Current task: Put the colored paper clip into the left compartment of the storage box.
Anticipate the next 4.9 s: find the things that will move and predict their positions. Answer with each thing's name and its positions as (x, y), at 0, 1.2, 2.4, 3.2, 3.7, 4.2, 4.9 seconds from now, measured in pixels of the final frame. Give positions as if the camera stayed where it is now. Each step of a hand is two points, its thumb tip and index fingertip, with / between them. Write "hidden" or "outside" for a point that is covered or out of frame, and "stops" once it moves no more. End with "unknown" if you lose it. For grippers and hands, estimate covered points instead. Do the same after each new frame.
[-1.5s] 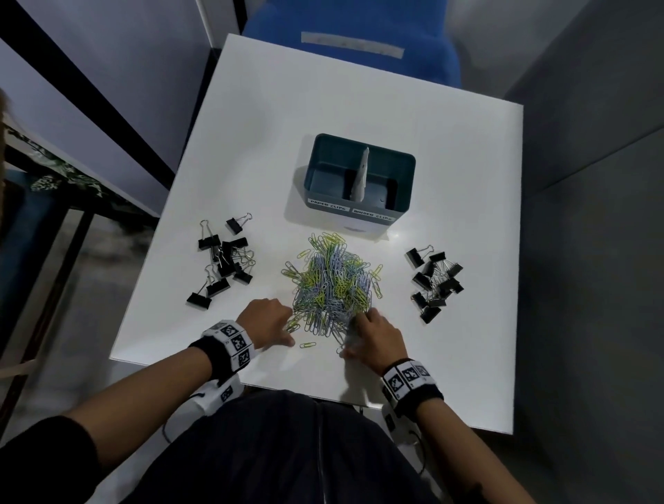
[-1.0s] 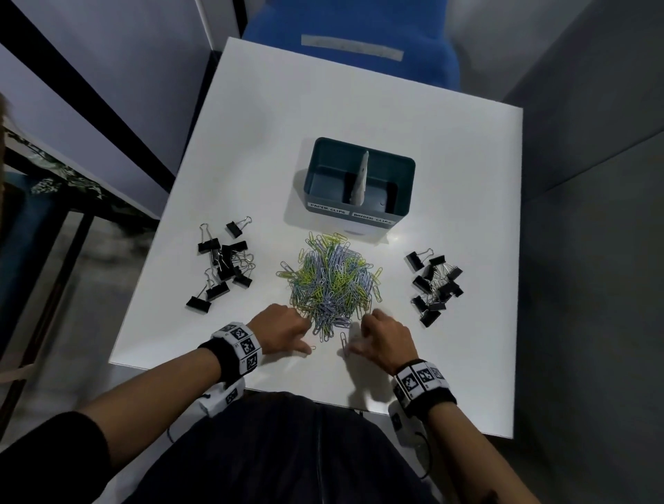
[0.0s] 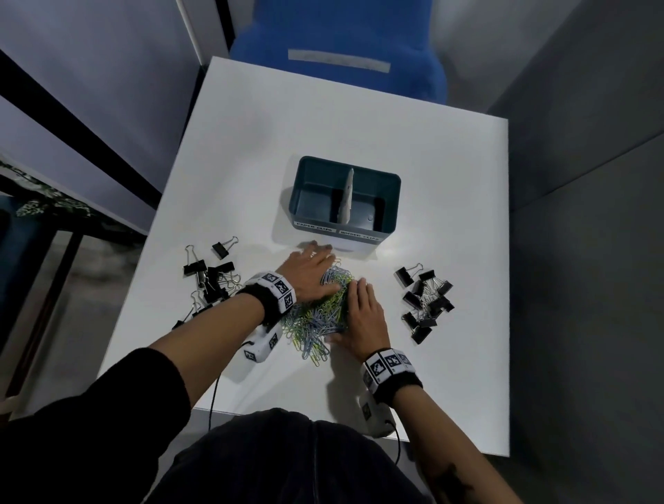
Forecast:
small bunch of colored paper clips: hidden hidden hidden (362, 290) (337, 189) (314, 203) (314, 203)
left hand: (341, 287)/(334, 254) (300, 344)/(278, 277) (320, 314)/(334, 283) (332, 203)/(337, 200) (289, 252)/(293, 252) (305, 320)/(282, 273) (309, 309)/(319, 294)
right hand: (324, 338)/(354, 281) (336, 353)/(361, 292) (334, 326)/(343, 290) (358, 295)/(355, 285) (351, 190)/(344, 183) (333, 258)/(336, 242) (348, 313)/(341, 295)

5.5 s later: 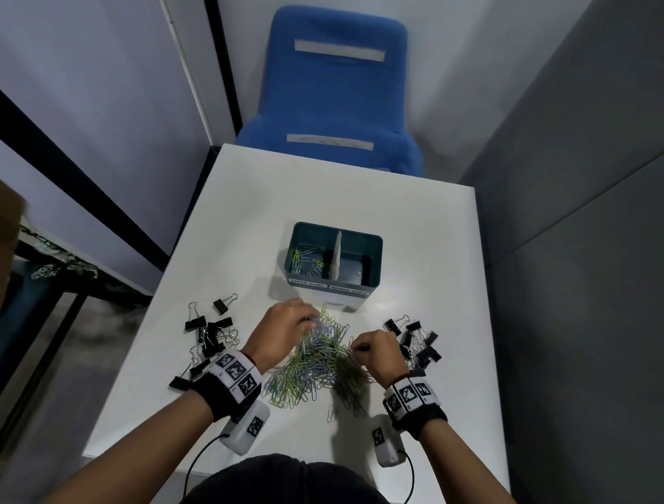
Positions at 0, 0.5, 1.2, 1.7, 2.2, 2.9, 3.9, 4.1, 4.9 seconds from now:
pile of colored paper clips: (317, 364) (317, 364) (315, 357) (313, 351) (314, 363) (314, 363) (326, 364) stops
left hand: (316, 324)/(322, 319) (316, 260)/(320, 245) (307, 359)/(294, 328) (306, 365)/(309, 340) (305, 334)/(305, 339) (277, 323)/(273, 312) (338, 351)/(335, 321) (323, 366)/(327, 336) (311, 387)/(317, 339)
right hand: (356, 356)/(350, 353) (343, 300)/(339, 296) (328, 360)/(324, 318) (322, 369)/(320, 338) (338, 353)/(332, 342) (325, 254)/(323, 243) (334, 393)/(338, 358) (344, 373)/(356, 340) (357, 409)/(359, 373)

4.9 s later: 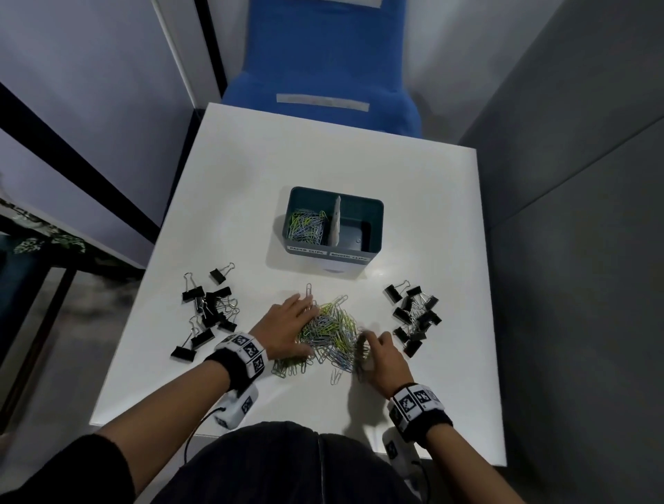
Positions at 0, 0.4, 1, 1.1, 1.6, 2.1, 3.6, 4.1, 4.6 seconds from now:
pile of colored paper clips: (328, 333) (309, 331) (317, 329) (318, 325) (317, 329) (317, 329) (312, 329) (321, 321) (320, 326)
left hand: (313, 352)/(318, 306) (275, 372)/(271, 319) (299, 361)/(312, 300) (302, 348)/(317, 303) (307, 318)/(311, 319) (324, 224)/(328, 208) (301, 358)/(311, 304) (302, 329)/(307, 320) (324, 252)/(325, 254)
right hand: (360, 371)/(361, 338) (336, 355)/(333, 329) (332, 356)/(333, 306) (338, 346)/(329, 308) (341, 330)/(339, 331) (347, 305)/(341, 302) (324, 356)/(323, 304) (340, 326)/(332, 323) (349, 327)/(341, 322)

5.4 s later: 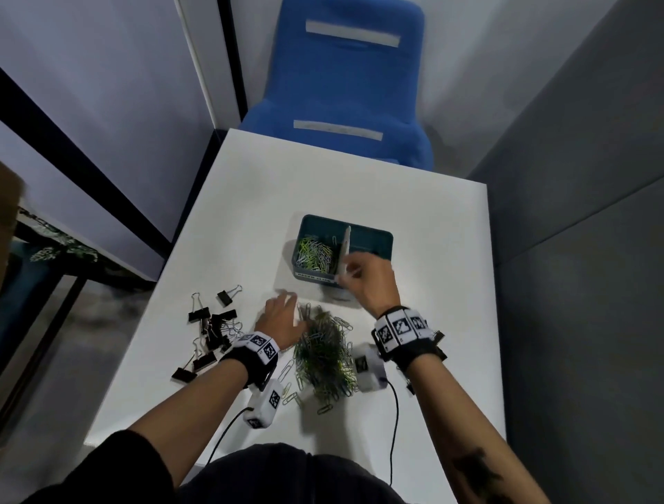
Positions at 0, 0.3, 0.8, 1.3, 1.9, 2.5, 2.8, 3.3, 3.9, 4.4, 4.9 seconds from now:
small bunch of colored paper clips: hidden hidden hidden hidden hidden hidden hidden hidden (306, 348) (329, 249) hidden
left hand: (305, 321)/(295, 296) (316, 373)/(329, 327) (305, 353)/(308, 346) (326, 273)/(325, 277) (288, 304)/(292, 299) (289, 370)/(303, 345) (289, 397)/(288, 340) (302, 381)/(320, 331) (306, 352)/(306, 350) (327, 250)/(325, 245) (289, 339)/(299, 329)
right hand: (335, 278)/(340, 262) (337, 393)/(342, 336) (338, 362)/(339, 351) (351, 358)/(345, 354) (334, 254)/(330, 245) (329, 369)/(326, 323) (342, 381)/(342, 336) (336, 376)/(335, 341) (350, 363)/(348, 357) (343, 332)/(343, 325) (330, 254)/(333, 238)

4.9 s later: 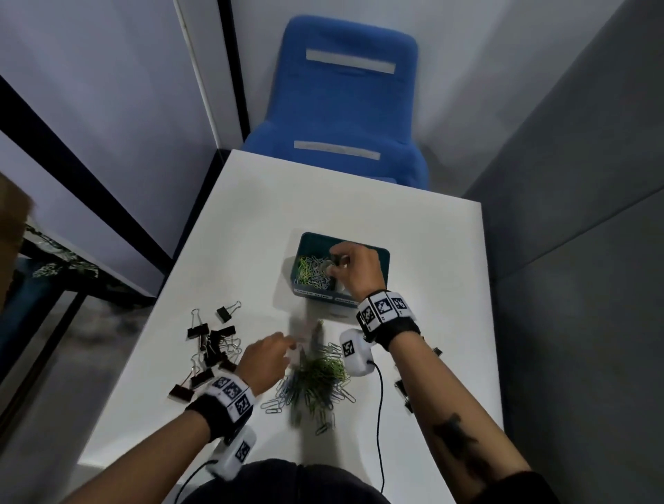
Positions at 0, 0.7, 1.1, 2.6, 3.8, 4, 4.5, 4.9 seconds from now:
left hand: (287, 356)/(297, 345) (299, 390)/(305, 363) (322, 388)/(325, 338) (315, 275)/(320, 263) (296, 370)/(308, 352) (314, 353)/(316, 322) (308, 392)/(315, 358) (293, 415)/(300, 352)
right hand: (328, 271)/(331, 255) (337, 390)/(328, 358) (325, 412)/(335, 356) (339, 343)/(347, 351) (334, 379)/(331, 359) (326, 414)/(346, 375) (333, 396)/(335, 364) (329, 412)/(340, 369)

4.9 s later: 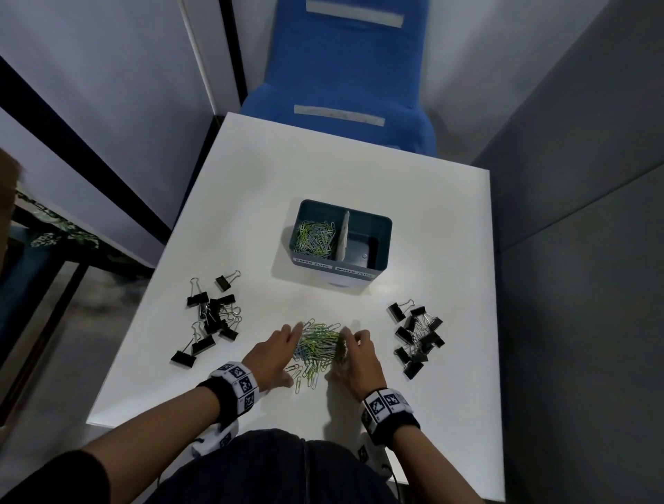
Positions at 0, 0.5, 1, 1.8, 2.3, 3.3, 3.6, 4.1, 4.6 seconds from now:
small bunch of colored paper clips: hidden hidden hidden hidden hidden hidden (337, 348) (344, 346) (334, 236)
left hand: (293, 380)/(300, 320) (303, 351)/(308, 342) (317, 299)/(316, 301) (294, 334)/(300, 318) (309, 362)/(319, 332) (307, 363)/(312, 343) (302, 349)/(301, 350) (324, 258)/(324, 264) (303, 272)/(309, 274)
right hand: (329, 378)/(340, 337) (337, 358)/(333, 348) (347, 356)/(342, 349) (326, 238)/(328, 223) (337, 353)/(333, 334) (325, 362)/(328, 348) (337, 356)/(337, 355) (344, 347)/(340, 346) (332, 240)/(334, 232)

